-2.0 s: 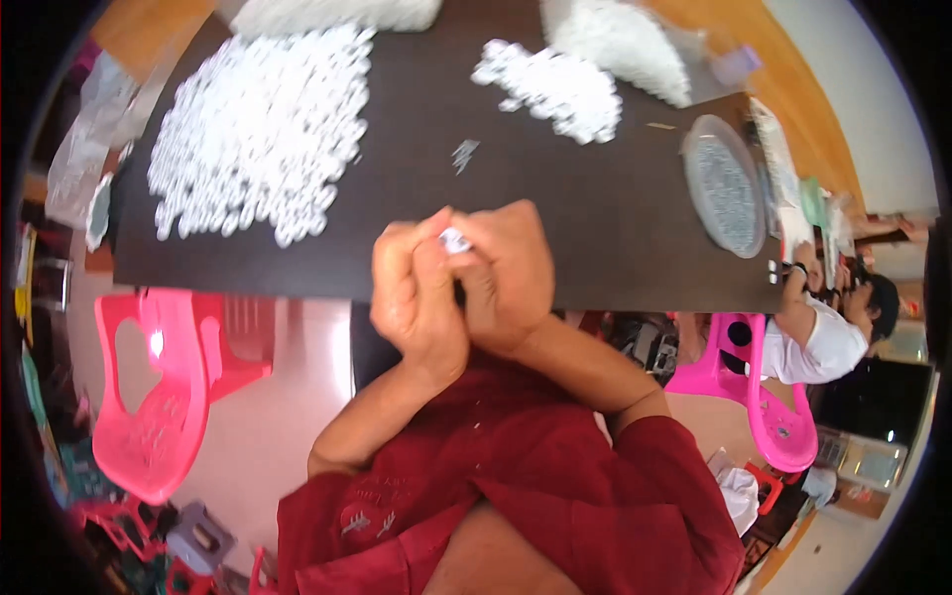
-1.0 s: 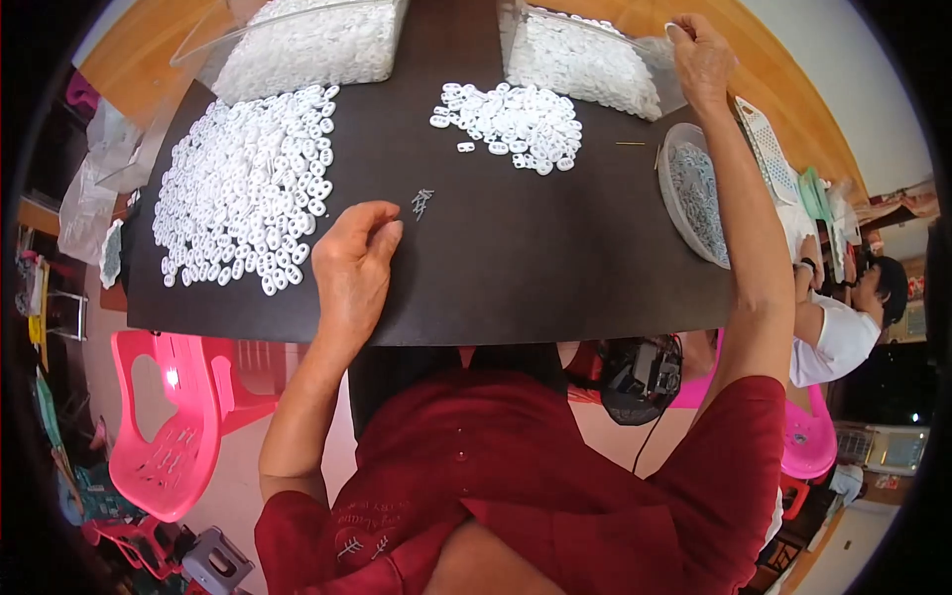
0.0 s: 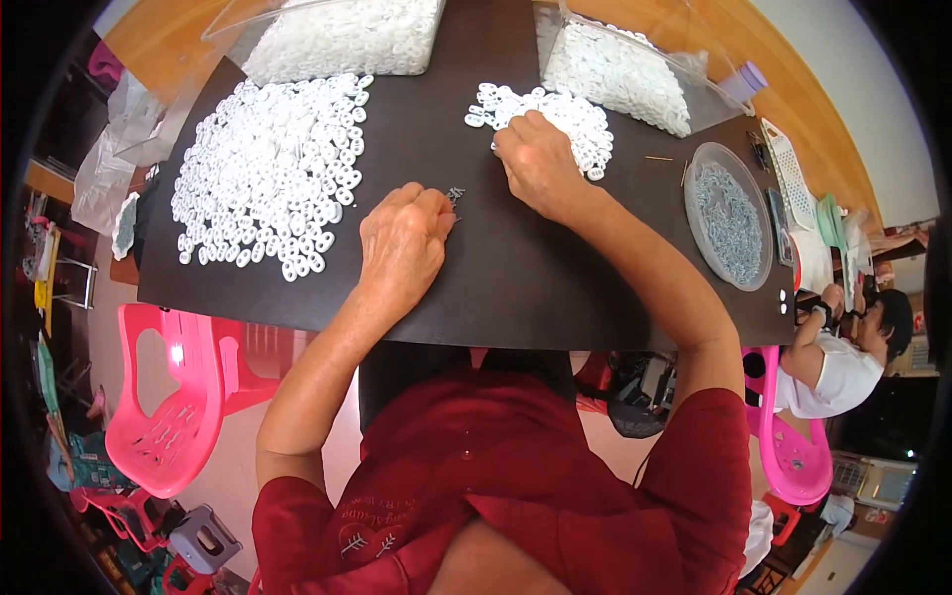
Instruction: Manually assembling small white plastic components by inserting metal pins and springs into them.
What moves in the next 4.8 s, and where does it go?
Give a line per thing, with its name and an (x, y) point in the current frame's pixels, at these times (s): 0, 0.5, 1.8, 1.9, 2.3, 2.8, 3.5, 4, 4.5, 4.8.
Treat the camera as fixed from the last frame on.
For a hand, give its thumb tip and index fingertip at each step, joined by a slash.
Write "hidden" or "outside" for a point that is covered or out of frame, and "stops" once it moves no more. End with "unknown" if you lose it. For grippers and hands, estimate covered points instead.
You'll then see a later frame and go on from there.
white plastic oval piece: (495, 146) (445, 213) (404, 253) (406, 254) (406, 258) (406, 259) (398, 259) (393, 250) (389, 257) (394, 258)
small metal spring: hidden hidden (433, 244) (430, 248) (431, 252) hidden hidden (404, 243) (405, 252) (417, 255)
left hand: (442, 217)/(437, 210) (440, 198)/(445, 207) (417, 245)/(421, 241) (418, 247)/(423, 243) (419, 249)/(427, 250) (419, 253)/(426, 253) (413, 252)/(420, 249) (388, 249)/(392, 238) (388, 260)/(392, 246) (403, 261)/(407, 250)
right hand: (504, 151)/(507, 148) (458, 206)/(454, 198) (446, 246)/(442, 229) (442, 251)/(438, 232) (443, 254)/(438, 235) (430, 253)/(431, 238) (433, 241)/(433, 243) (260, 502)/(265, 491) (465, 552)/(361, 524) (555, 562)/(535, 504)

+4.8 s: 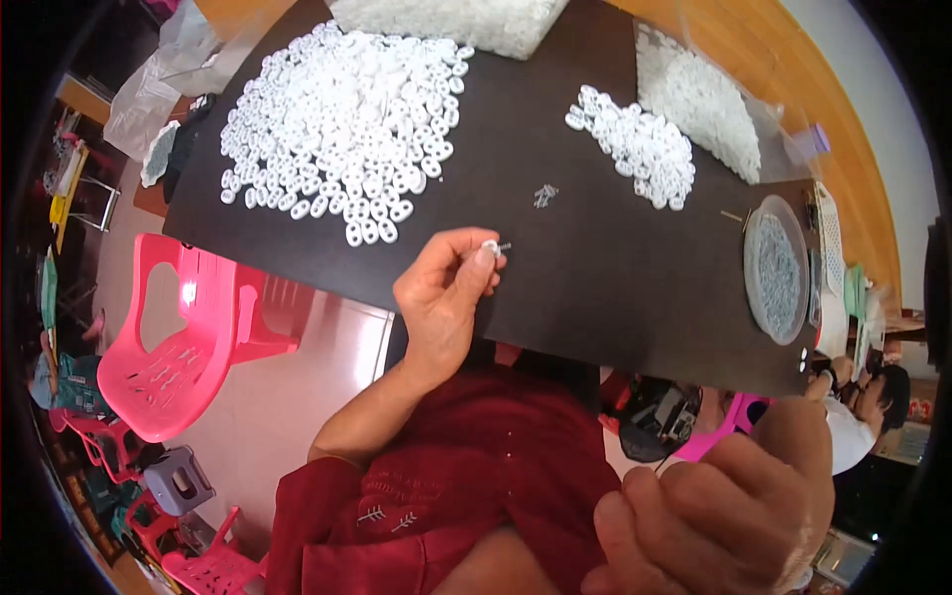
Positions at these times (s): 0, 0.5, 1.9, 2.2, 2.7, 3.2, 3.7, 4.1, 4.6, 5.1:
white plastic oval piece: (489, 247) (489, 244) (509, 248) (508, 241) (527, 249) stops
small metal spring: (504, 247) (501, 243) (521, 247) (521, 237) (540, 247) (538, 252) hidden hidden hidden hidden
white plastic oval piece: hidden (592, 126) (534, 232) (544, 236) (558, 237) (548, 236) (536, 243) (529, 246) stops
left hand: (488, 250)/(494, 239) (486, 245)/(489, 234) (500, 245)/(509, 239) (501, 237)/(513, 235) (522, 251)/(529, 234) (529, 257)/(532, 241) (522, 257)/(526, 240) (518, 255)/(525, 226) stops
right hand: (640, 575)/(644, 523) (594, 135)/(592, 126) (543, 231)/(536, 218) (551, 249)/(552, 228) (575, 240)/(571, 226) (565, 239)/(564, 226) (550, 252)/(552, 239) (544, 259)/(543, 245) (540, 267)/(541, 239) (536, 263)/(542, 240)

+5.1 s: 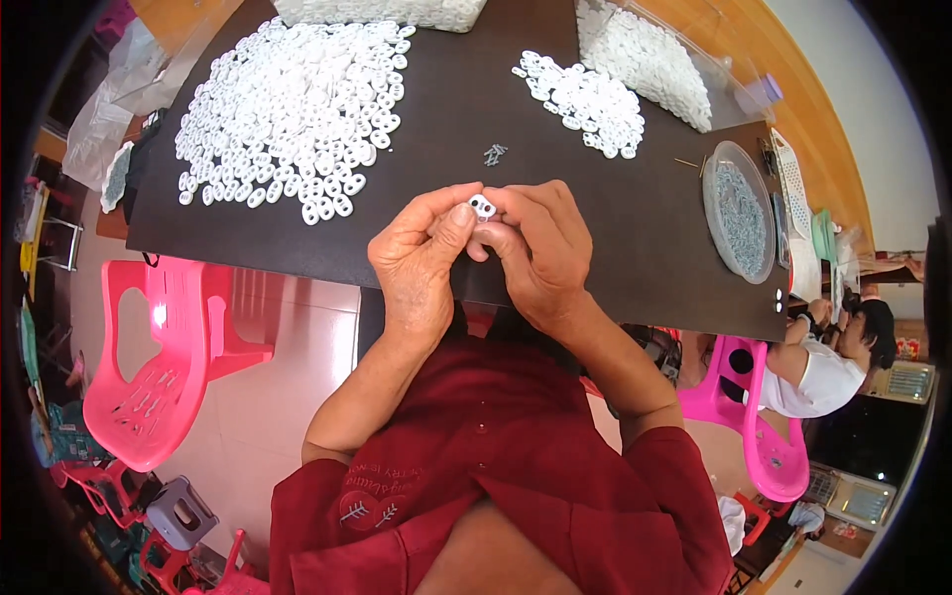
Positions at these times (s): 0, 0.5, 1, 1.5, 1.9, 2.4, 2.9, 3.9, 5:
white plastic oval piece: (479, 211) (477, 214) (473, 222) (475, 224) (461, 226) (476, 212) hidden hidden hidden
white plastic oval piece: (482, 207) (480, 211) (476, 219) (478, 221) (463, 225) (479, 211) hidden hidden hidden
left hand: (469, 208)/(475, 189) (465, 210)/(469, 190) (453, 217)/(459, 198) (457, 224)/(464, 212) (436, 225)/(448, 212) (448, 211)/(461, 210) (474, 183)/(476, 161) (507, 77)/(510, 67) (482, 101)/(477, 92)
right hand: (494, 218)/(497, 192) (484, 226)/(495, 196) (470, 237)/(487, 202) (475, 230)/(489, 202) (461, 236)/(476, 210) (477, 214)/(494, 200) (613, 117)/(611, 118) (508, 150)/(507, 143) (518, 152)/(523, 150)

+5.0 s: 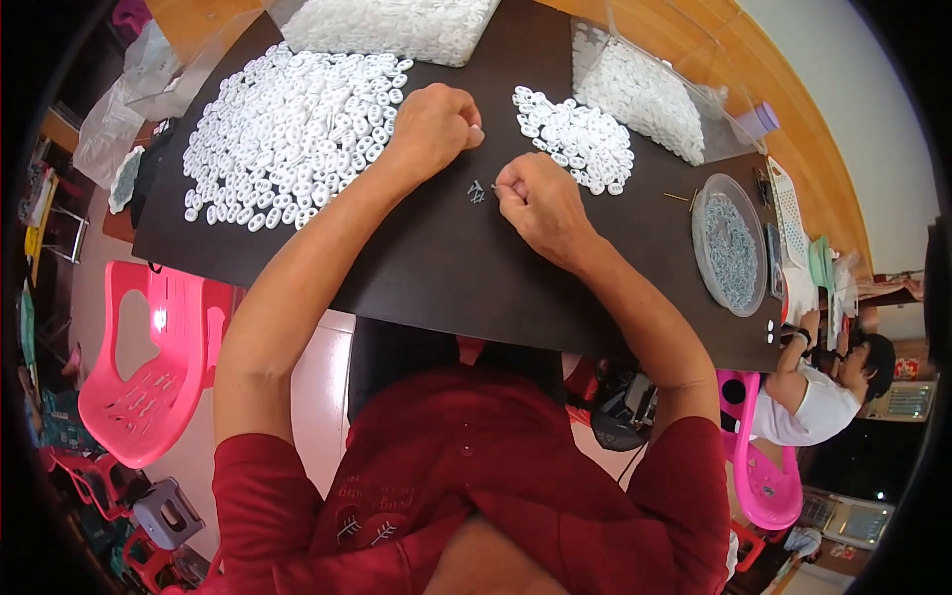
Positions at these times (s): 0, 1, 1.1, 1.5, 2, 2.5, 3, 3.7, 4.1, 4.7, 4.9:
white plastic oval piece: hidden hidden hidden hidden hidden (439, 192) (431, 221) (421, 230) (430, 234) (433, 239) (437, 240)
small metal spring: (494, 186) (482, 191) (482, 191) (479, 192) (477, 190) (472, 195) (449, 219) (448, 226) (444, 232) stops
left hand: (473, 137)/(468, 127) (468, 190)/(468, 184) (468, 190)/(466, 185) (468, 194)/(465, 187) (464, 188)/(461, 186) (448, 203)/(447, 188) (427, 211)/(432, 206) (424, 222)/(433, 206) (425, 231)/(435, 226) (432, 238)/(438, 233) (437, 241)/(440, 235)
right hand: (505, 187)/(510, 186) (491, 187)/(488, 164) (490, 189)/(488, 165) (488, 191)/(487, 165) (489, 194)/(486, 176) (481, 203)/(479, 195) (461, 220)/(458, 212) (464, 230)/(459, 219) (458, 236)/(455, 229) (455, 242)/(454, 235) (457, 239)/(455, 237)

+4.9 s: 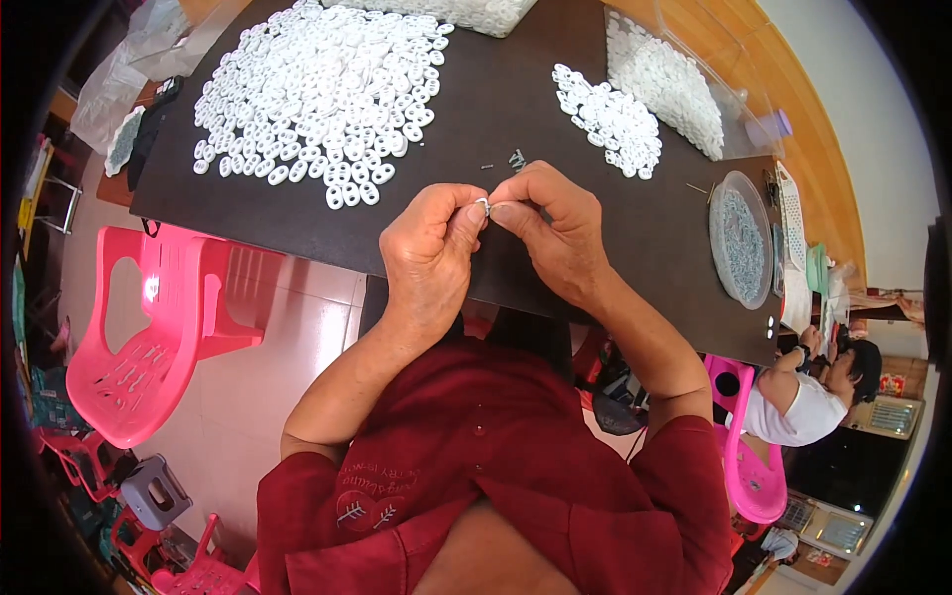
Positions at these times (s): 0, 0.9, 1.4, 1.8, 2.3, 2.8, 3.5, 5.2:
white plastic oval piece: (482, 205) (495, 190) (534, 212) (535, 223) (531, 218) (535, 221) (527, 212) (511, 215)
small metal spring: (491, 202) (507, 186) (546, 210) (546, 222) (543, 218) (548, 218) (536, 206) hidden
white plastic oval piece: hidden hidden hidden (610, 155) (582, 142) (583, 156) (544, 197) hidden
left hand: (483, 206)/(485, 200) (486, 185)/(492, 181) (528, 205)/(533, 204) (531, 218)/(536, 216) (527, 213)/(531, 209) (530, 217)/(536, 214) (530, 210)/(530, 200) (512, 215)/(514, 208)
right hand: (501, 206)/(500, 204) outside/(512, 563) outside/(590, 559) (606, 150)/(609, 150) (586, 144)/(591, 139) (586, 157)/(590, 152) (554, 189)/(547, 182) unknown

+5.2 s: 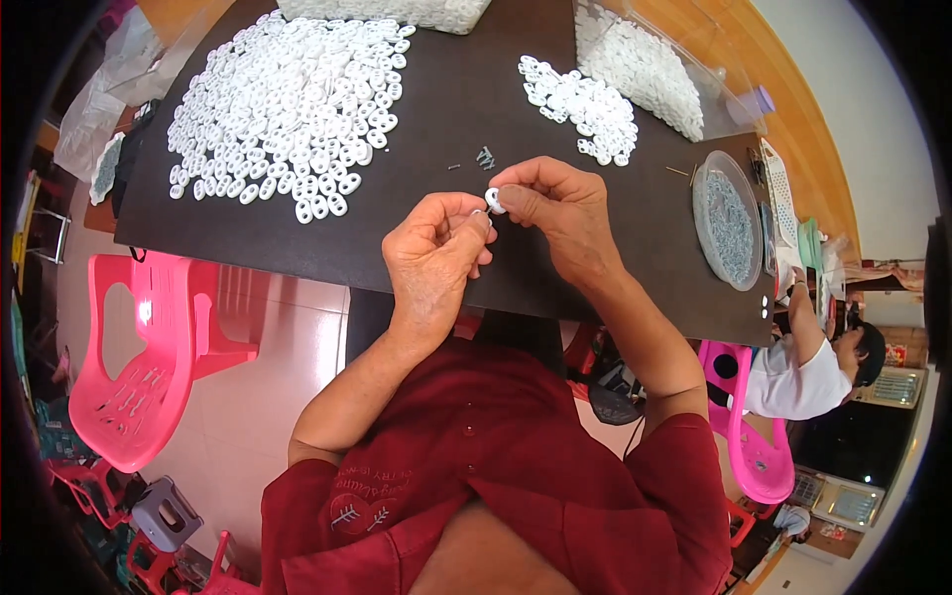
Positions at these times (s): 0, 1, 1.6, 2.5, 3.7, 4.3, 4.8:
white plastic oval piece: hidden (488, 202) (489, 198) (480, 210) (464, 214) hidden hidden
left hand: (482, 214)/(484, 206) (485, 208)/(483, 184) (475, 197)/(483, 179) (463, 208)/(476, 191) (436, 217)/(451, 200) (444, 221)/(454, 188) unknown

